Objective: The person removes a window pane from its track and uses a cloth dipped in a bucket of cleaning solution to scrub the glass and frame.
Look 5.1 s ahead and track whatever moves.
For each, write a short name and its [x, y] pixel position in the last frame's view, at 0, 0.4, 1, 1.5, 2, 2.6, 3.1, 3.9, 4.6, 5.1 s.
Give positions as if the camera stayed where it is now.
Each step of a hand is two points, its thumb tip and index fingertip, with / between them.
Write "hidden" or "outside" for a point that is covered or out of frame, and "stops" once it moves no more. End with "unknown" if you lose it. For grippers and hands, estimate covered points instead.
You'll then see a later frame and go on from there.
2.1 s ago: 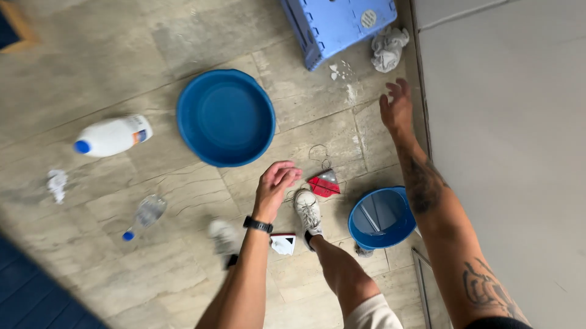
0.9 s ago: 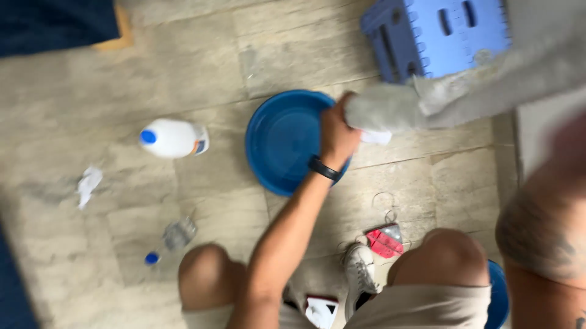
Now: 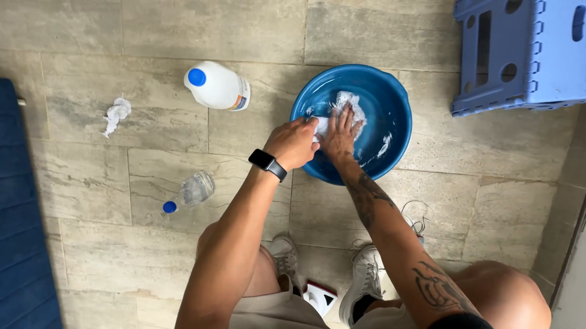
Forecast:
white cloth: [346, 113] [347, 111] [361, 122] [402, 106] [355, 115] [359, 130] [352, 109] [364, 163] [373, 169] [350, 155]
left hand: [315, 143]/[316, 126] [314, 145]/[314, 123] [360, 147]/[351, 98] [365, 134]/[354, 131] [359, 120]/[361, 101] [354, 138]/[363, 127] [356, 107]/[361, 92] [343, 143]/[343, 144] [352, 149]/[370, 145] [345, 149]/[342, 153]
right hand: [319, 133]/[334, 110] [338, 132]/[342, 117] [382, 104]/[378, 113] [455, 103]/[452, 115] [385, 107]/[345, 107] [376, 107]/[346, 105] [371, 112]/[344, 111] [337, 160]/[345, 149] [352, 166]/[361, 172] [343, 152]/[358, 159]

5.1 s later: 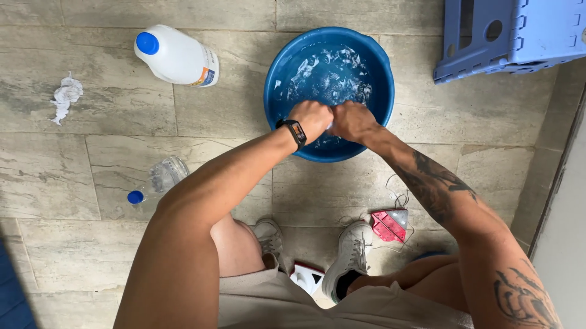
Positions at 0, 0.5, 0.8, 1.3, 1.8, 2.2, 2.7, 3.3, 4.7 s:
white cloth: [330, 124] [337, 84] [349, 149] [322, 124] [345, 114] hidden hidden hidden outside
left hand: [324, 118]/[321, 123] [323, 97]/[332, 78] [338, 123]/[334, 119] [315, 128]/[310, 125] [326, 116]/[329, 107] unknown
right hand: [322, 121]/[338, 127] [325, 105]/[330, 107] [323, 154]/[336, 151] [324, 117]/[329, 120] [346, 131]/[353, 121] outside unknown

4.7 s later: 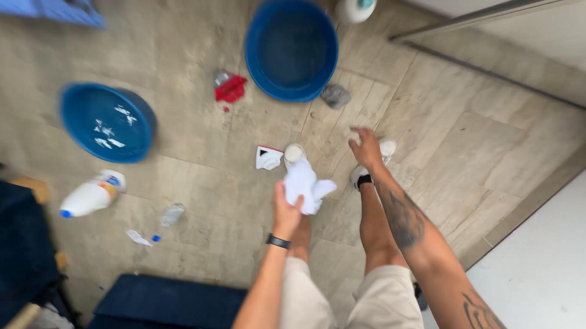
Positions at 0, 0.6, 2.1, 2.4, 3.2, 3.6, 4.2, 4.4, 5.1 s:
white cloth: [305, 186] [238, 147] [248, 155] [248, 155] [248, 155] [248, 155] [248, 155] [248, 155] hidden
dirty gray rag: [335, 95] [343, 90] [325, 13] [342, 21] [323, 20] [308, 42] outside hidden hidden
white bottle with teal cap: [357, 8] hidden [361, 26] [372, 32] [370, 27] [364, 15] [369, 21] stops
left hand: [303, 195]/[287, 180] [244, 155]/[234, 147] [318, 9]/[315, 2] [324, 14]/[339, 4] [305, 13]/[317, 7] [307, 29]/[299, 32] outside unknown
right hand: [351, 139]/[352, 127] [345, 97]/[346, 85] [354, 41]/outside [377, 58]/[388, 13] [361, 35]/outside [351, 31]/outside outside unknown

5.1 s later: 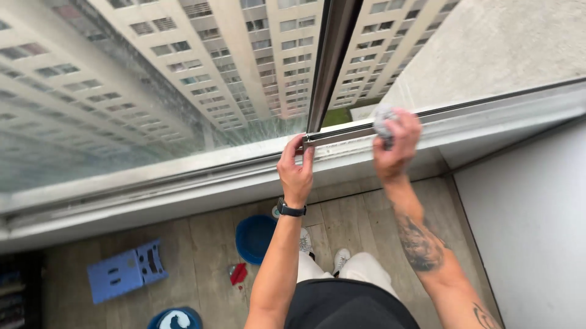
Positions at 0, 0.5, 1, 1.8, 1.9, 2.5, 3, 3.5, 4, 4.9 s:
dirty gray rag: [385, 125] [394, 130] [363, 138] [501, 116] [548, 110] outside outside outside outside outside
left hand: [311, 147]/[305, 134] [302, 149]/[303, 143] [346, 149]/[345, 144] [507, 102]/[495, 98] [516, 104]/[505, 97] [552, 96]/[536, 91] [566, 92]/[557, 85] outside outside outside
right hand: [374, 138]/[382, 120] [387, 139]/[388, 138] [364, 144]/[375, 145] [502, 113]/[513, 113] [548, 103]/[560, 104] outside outside outside outside outside

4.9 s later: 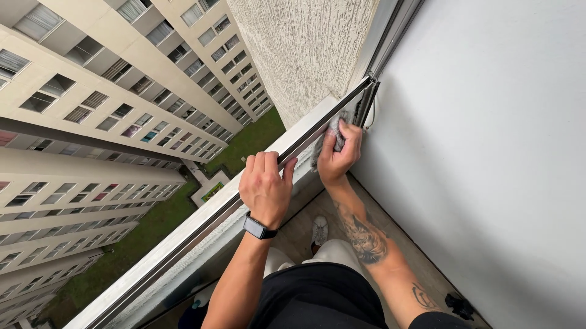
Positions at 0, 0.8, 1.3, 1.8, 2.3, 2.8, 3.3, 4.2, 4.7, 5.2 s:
dirty gray rag: [335, 133] [355, 115] [327, 149] [347, 133] [235, 215] outside [124, 301] outside outside outside
left hand: [295, 158]/[277, 160] [289, 152]/[279, 158] [285, 154]/[282, 160] [276, 170]/[273, 167] [151, 315]/[151, 310] outside outside outside outside outside
right hand: [336, 123]/[341, 120] [358, 112]/[362, 110] [332, 138]/[333, 134] [345, 127]/[359, 121] [230, 218]/[241, 208] outside [123, 301]/[118, 301] outside outside outside

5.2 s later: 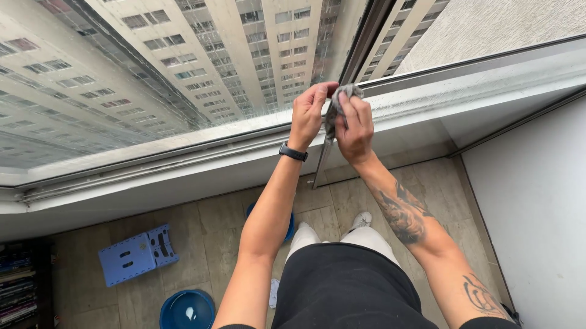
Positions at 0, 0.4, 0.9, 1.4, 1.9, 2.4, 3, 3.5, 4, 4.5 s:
dirty gray rag: [341, 103] [339, 103] [340, 120] [361, 113] [361, 109] [354, 106] [346, 120] [350, 107] [342, 145] [346, 122]
left hand: [324, 83]/[338, 81] [323, 83]/[338, 81] [304, 93]/[320, 103] [282, 109]/[316, 115] [321, 237]/[306, 241] [317, 236]/[303, 239] [305, 151]/[306, 160] [320, 100]/[330, 95] [331, 115]/[332, 110] [322, 134]/[324, 130]
right hand: [340, 113]/[339, 95] [338, 114]/[334, 101] [342, 125]/[341, 114] [364, 113]/[366, 102] [362, 111]/[365, 100] [351, 111]/[353, 102] [338, 131]/[345, 119] [342, 116]/[343, 109] [343, 155]/[340, 150] [338, 133]/[342, 126]

